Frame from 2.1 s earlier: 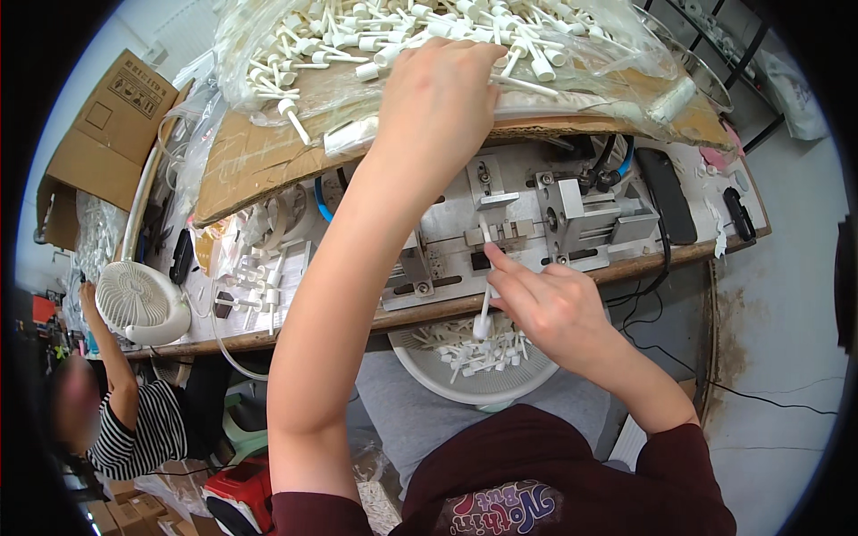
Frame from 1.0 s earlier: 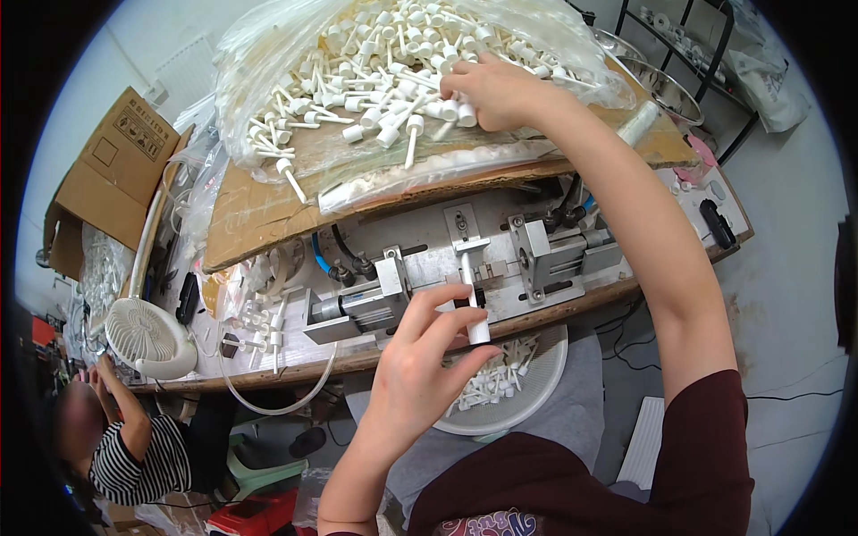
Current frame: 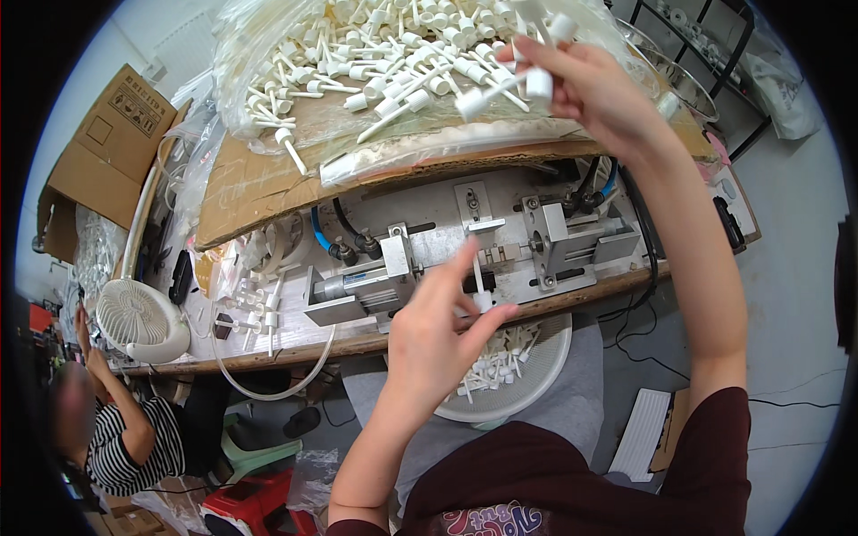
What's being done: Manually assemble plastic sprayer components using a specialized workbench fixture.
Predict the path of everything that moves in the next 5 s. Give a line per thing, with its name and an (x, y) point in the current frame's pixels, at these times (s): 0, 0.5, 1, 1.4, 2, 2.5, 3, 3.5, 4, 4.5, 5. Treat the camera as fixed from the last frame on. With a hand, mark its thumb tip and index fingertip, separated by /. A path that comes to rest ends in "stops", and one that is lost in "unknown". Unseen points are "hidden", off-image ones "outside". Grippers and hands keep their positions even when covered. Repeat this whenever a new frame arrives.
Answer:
white plastic sprayer stem: (480, 285) (479, 283) (474, 255) hidden hidden hidden hidden hidden hidden hidden hidden
white plastic sprayer stem: (493, 92) (539, 221) (537, 268) (498, 296) (473, 258) hidden hidden hidden hidden hidden hidden
bunch of white sprayer stems: (536, 60) (563, 251) (575, 301) (540, 322) (555, 318) (537, 342) (541, 362) (535, 370) (524, 380) (525, 382) (521, 376)
left hand: (499, 302)/(483, 245) (487, 331)/(483, 298) (486, 318)/(488, 290) (502, 344)/(495, 317) (486, 317)/(483, 295) outside (528, 519)/outside (535, 531)/outside outside (536, 478)/(517, 489) (436, 360)/(434, 349)
right hand: (517, 48)/(502, 69) (544, 246)/(519, 262) (542, 294)/(524, 312) (517, 330)/(507, 342) (530, 329)/(529, 354) (519, 365)/(507, 369) (516, 380)/(511, 389) (513, 391)/(505, 395) (502, 406)/(495, 398) (509, 397)/(504, 406) (503, 398)/(493, 391)

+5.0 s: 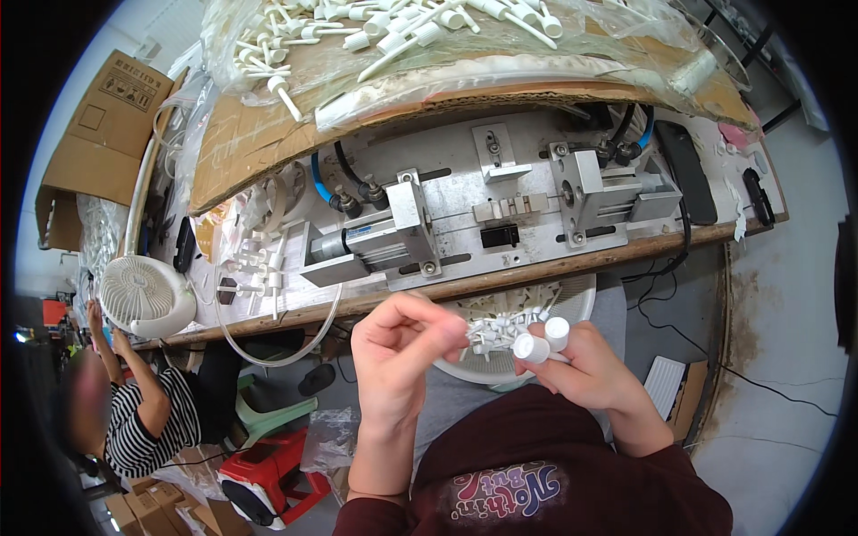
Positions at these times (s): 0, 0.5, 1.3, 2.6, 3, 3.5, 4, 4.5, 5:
bunch of white sprayer stems: (543, 343) (538, 320) (580, 309) (605, 284) (566, 266) (509, 208) (494, 205) (499, 234) hidden
white plastic sprayer stem: hidden (507, 337) (500, 235) (495, 210) (498, 222) hidden hidden hidden hidden
white plastic sprayer stem: (399, 50) (399, 50) (399, 50) (399, 50) (399, 50) (411, 43) (440, 55) (419, 213) (497, 252)
left hand: (448, 327)/(446, 314) (486, 339)/(484, 311) (507, 280)/(507, 255) (504, 273)/(506, 242) (509, 275)/(509, 244) (424, 53)/(403, 42) (465, 69)/(435, 46) (437, 274)/(429, 225) (503, 301)/(507, 269)
right hand: (522, 367)/(511, 358) (511, 349)/(499, 333) (546, 314)/(542, 331) (634, 295)/(578, 244) (553, 317)/(568, 280) (517, 273)/(512, 254) (514, 272)/(513, 257) (443, 130)/(446, 98) (433, 45)/(411, 31)

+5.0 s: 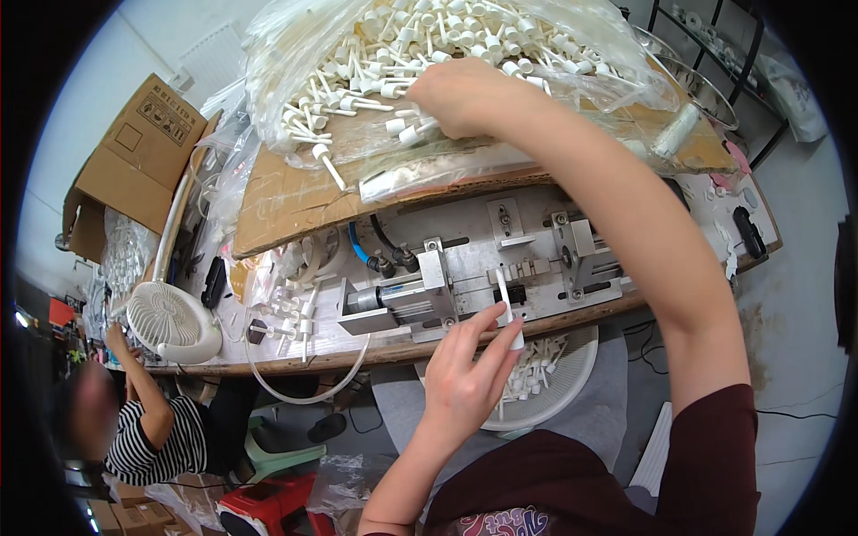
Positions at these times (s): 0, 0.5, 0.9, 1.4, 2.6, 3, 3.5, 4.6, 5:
white plastic sprayer stem: (508, 308) (507, 267) (504, 274) hidden hidden hidden hidden hidden hidden
bunch of white sprayer stems: hidden (520, 80) (581, 134) (547, 297) (587, 299) (577, 311) (508, 276) hidden hidden
white plastic sprayer stem: hidden hidden hidden (521, 315) (511, 301) (505, 272) (510, 348) hidden hidden
white plastic sprayer stem: hidden hidden hidden hidden hidden hidden hidden (543, 283) (540, 334)
white plastic sprayer stem: hidden hidden hidden hidden hidden hidden hidden (509, 269) (517, 317)
left hand: (513, 351)/(516, 322) (514, 325)/(514, 301) (521, 330)/(519, 303) (528, 356)/(517, 321) (517, 346)/(520, 320) (517, 326)/(518, 304) (446, 223)/(438, 192) (513, 287)/(516, 276) (508, 340)/(522, 326)
right hand: (455, 123)/(436, 109) (488, 82)/(513, 74) (549, 155)/(551, 128) (554, 337)/(546, 304) (595, 289)/(565, 285) (564, 360)/(572, 312) (532, 337)/(525, 318) (660, 535)/(663, 517) outside

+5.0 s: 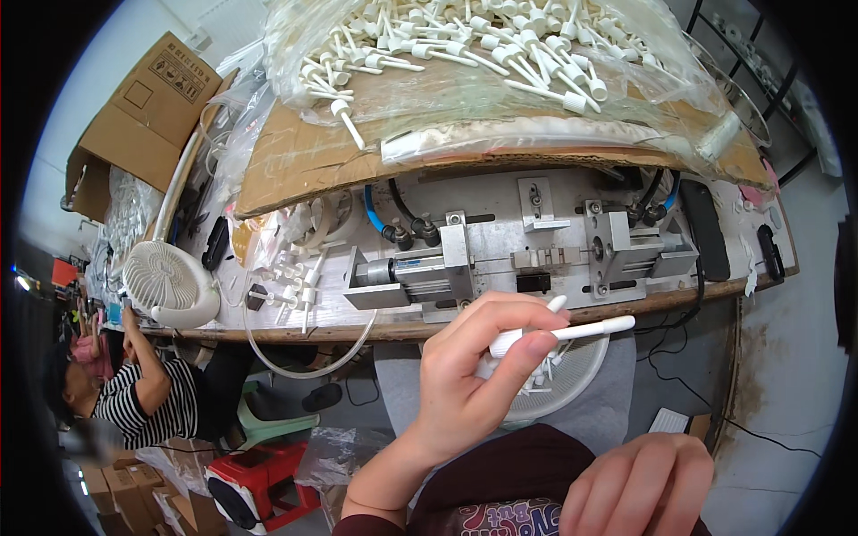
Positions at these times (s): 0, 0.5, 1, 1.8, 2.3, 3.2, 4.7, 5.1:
white plastic sprayer stem: (570, 332) (564, 338) (539, 336) (478, 310) (456, 304) (529, 247) hidden hidden
white plastic sprayer stem: (547, 311) (547, 317) (523, 316) (538, 285) (531, 252) hidden hidden hidden
white plastic sprayer stem: hidden hidden hidden hidden hidden hidden (557, 339) (532, 259)
bunch of white sprayer stems: hidden hidden hidden hidden hidden hidden (655, 295) (643, 339)
left hand: (536, 336)/(550, 322) (540, 345)/(549, 326) (506, 334)/(524, 331) (418, 318)/(450, 313) (465, 356)/(434, 288) (531, 318)/(538, 292) (544, 386)/(557, 343) (528, 322)/(535, 297)
right hand: outside outside outside (540, 341)/(544, 318) (546, 322)/(544, 308) (522, 83)/(528, 73) (616, 290)/(601, 298) (593, 316)/(585, 300)

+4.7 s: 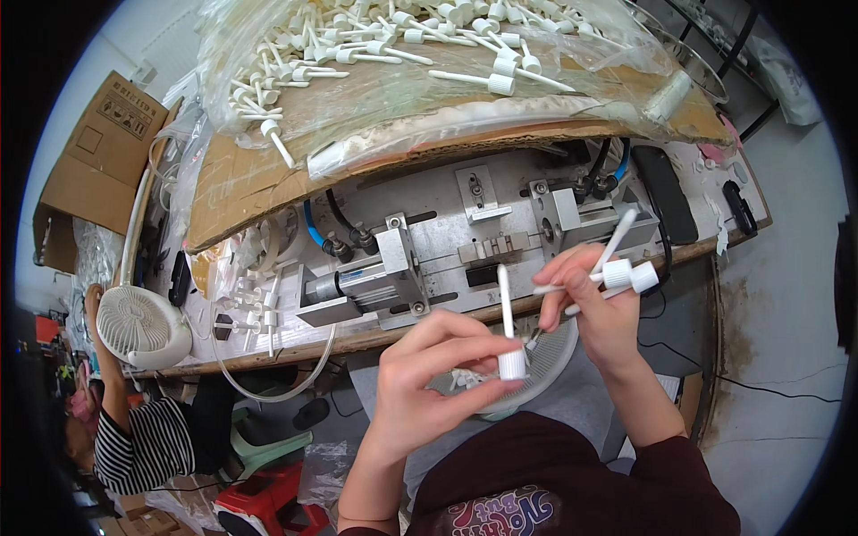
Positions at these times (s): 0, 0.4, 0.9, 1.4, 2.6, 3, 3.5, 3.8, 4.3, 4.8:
white plastic sprayer stem: (508, 332) (479, 251) (485, 275) hidden hidden hidden hidden hidden hidden hidden
bunch of white sprayer stems: (614, 271) (606, 318) (556, 365) (568, 337) (636, 326) (635, 333) (517, 278) (480, 249) (482, 271) (522, 339)
white plastic sprayer stem: hidden hidden hidden (506, 296) (478, 241) (478, 243) (492, 354) hidden hidden hidden
left hand: (508, 380)/(513, 335) (487, 315)/(488, 288) (552, 380)/(553, 334) (489, 319)/(501, 297) (480, 310)/(485, 285) (483, 304)/(487, 286) (487, 398)/(492, 375) (465, 406)/(469, 390) (474, 382)/(476, 371) (480, 384)/(477, 382)
right hand: (570, 271)/(557, 281) (550, 300)/(539, 286) (524, 332)/(524, 287) (527, 305)/(523, 272) (673, 298)/(612, 341) (683, 407)/(622, 341) (512, 317)/(518, 289) (495, 306)/(489, 286) (495, 300)/(490, 282) (516, 373)/(518, 345)

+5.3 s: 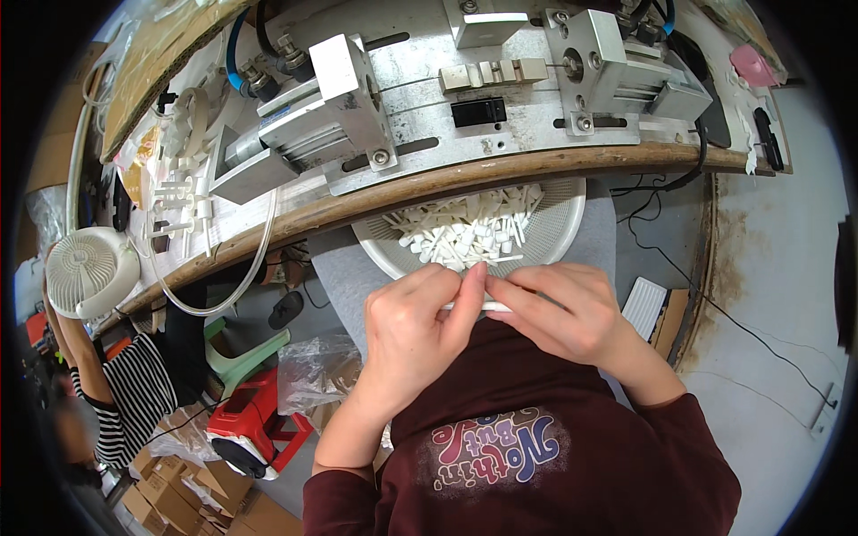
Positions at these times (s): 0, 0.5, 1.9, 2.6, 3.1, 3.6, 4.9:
bunch of white sprayer stems: (496, 307) (499, 330) hidden hidden hidden hidden hidden
white plastic sprayer stem: (456, 306) (451, 319) (468, 78) (475, 68) hidden hidden hidden
white plastic sprayer stem: hidden hidden hidden hidden (458, 120) (470, 81) (469, 76)
white plastic sprayer stem: hidden hidden outside hidden (573, 154) (604, 138) (682, 178)
left hand: (476, 273)/(456, 301) (451, 267)/(431, 309) (486, 176)/(487, 140) (495, 169)/(498, 122) (500, 172)/(476, 117) (476, 170)/(482, 132) (489, 177)/(490, 133)
right hand: (498, 309)/(499, 287) (498, 335)/(507, 320) outside unknown

